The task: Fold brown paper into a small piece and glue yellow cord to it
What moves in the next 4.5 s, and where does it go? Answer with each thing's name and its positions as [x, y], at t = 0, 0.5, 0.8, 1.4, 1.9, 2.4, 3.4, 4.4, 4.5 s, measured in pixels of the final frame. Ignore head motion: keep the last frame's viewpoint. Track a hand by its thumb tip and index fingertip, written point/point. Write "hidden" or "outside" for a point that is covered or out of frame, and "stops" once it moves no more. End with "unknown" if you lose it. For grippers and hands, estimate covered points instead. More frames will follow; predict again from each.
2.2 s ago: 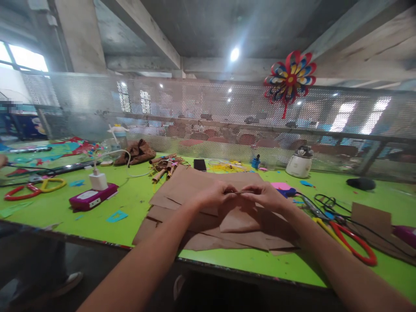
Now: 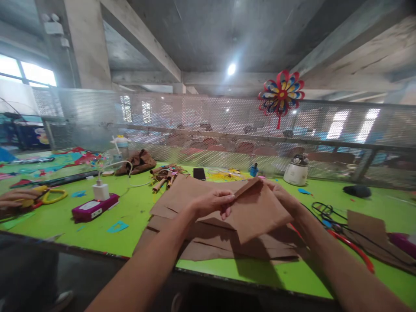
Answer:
small folded brown paper: [258, 209] [246, 210] [238, 216] [237, 228] [237, 230] [237, 226] [238, 227] [237, 223] [237, 223]
left hand: [207, 198]/[205, 206] [219, 219]/[225, 226] [201, 191]/[204, 196] [201, 216]/[201, 220] [205, 217]/[204, 218] [195, 217]/[197, 219] [192, 221]/[198, 222] [197, 211]/[200, 212] [199, 211]/[202, 211]
right hand: [229, 191]/[219, 187] [225, 211]/[220, 212] [220, 207]/[217, 208] [209, 216]/[207, 218] [209, 217]/[208, 220] [216, 217]/[214, 221] [225, 222]/[218, 223] [218, 210]/[215, 211] unknown

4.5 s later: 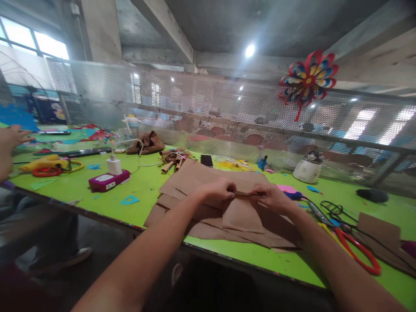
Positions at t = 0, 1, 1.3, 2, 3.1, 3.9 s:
small folded brown paper: [242, 212] [244, 208] [248, 203] [249, 201] [249, 205] [247, 208]
left hand: [205, 197]/[207, 198] [216, 192]/[213, 198] [215, 192]/[219, 192] [216, 189]/[219, 188] [212, 191]/[211, 194] [215, 197]/[215, 199]

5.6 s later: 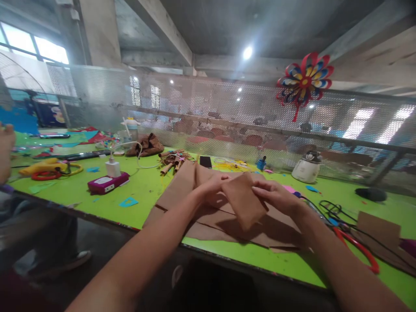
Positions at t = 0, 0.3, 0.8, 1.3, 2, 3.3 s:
small folded brown paper: [244, 200] [239, 211] [240, 214] stops
right hand: [225, 191]/[216, 189] [214, 200]/[208, 201] [213, 204]/[212, 206] [212, 204]/[210, 206] [218, 206]/[216, 208] [218, 209]/[221, 211]

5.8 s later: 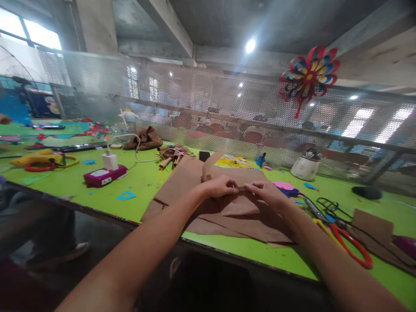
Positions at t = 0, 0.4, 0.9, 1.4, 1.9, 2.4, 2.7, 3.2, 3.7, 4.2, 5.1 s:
small folded brown paper: [241, 202] [242, 201] [242, 201] [242, 202] [246, 199] [247, 198] [246, 196] [251, 187] [245, 177] [240, 169] [236, 172]
long brown paper strip: [226, 211] [226, 211] [226, 211] [226, 211] [226, 211] [226, 211] [226, 211] [226, 211] [256, 213] [269, 221] [262, 221]
left hand: [210, 193]/[210, 193] [211, 192]/[209, 194] [211, 191]/[212, 193] [212, 192]/[213, 193] [208, 192]/[206, 197] [208, 191]/[203, 197] [204, 190]/[205, 194] [207, 186]/[204, 188] [207, 179]/[202, 181] [202, 174]/[200, 176] [198, 178]/[196, 181]

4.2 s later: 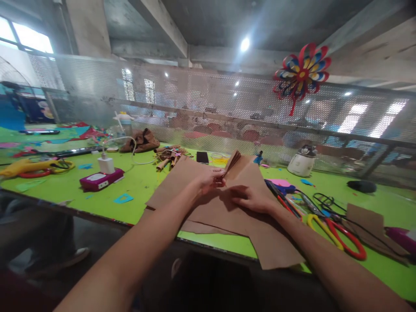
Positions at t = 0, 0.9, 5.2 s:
small folded brown paper: [235, 167] [231, 170] [238, 185]
right hand: [206, 199]/[200, 191] [210, 196]/[213, 184] unknown

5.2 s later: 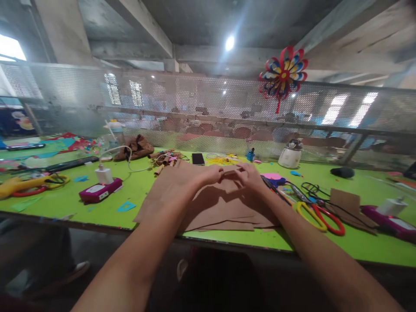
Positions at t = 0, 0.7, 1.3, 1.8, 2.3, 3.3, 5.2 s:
small folded brown paper: [231, 181] [235, 191] [235, 192] [233, 194] [236, 196] [234, 190] [232, 206]
left hand: [197, 170]/[196, 174] [200, 183]/[197, 187] [202, 183]/[202, 187] [205, 182]/[205, 188] [208, 184]/[209, 189] [206, 181]/[205, 185] [202, 198]/[201, 198]

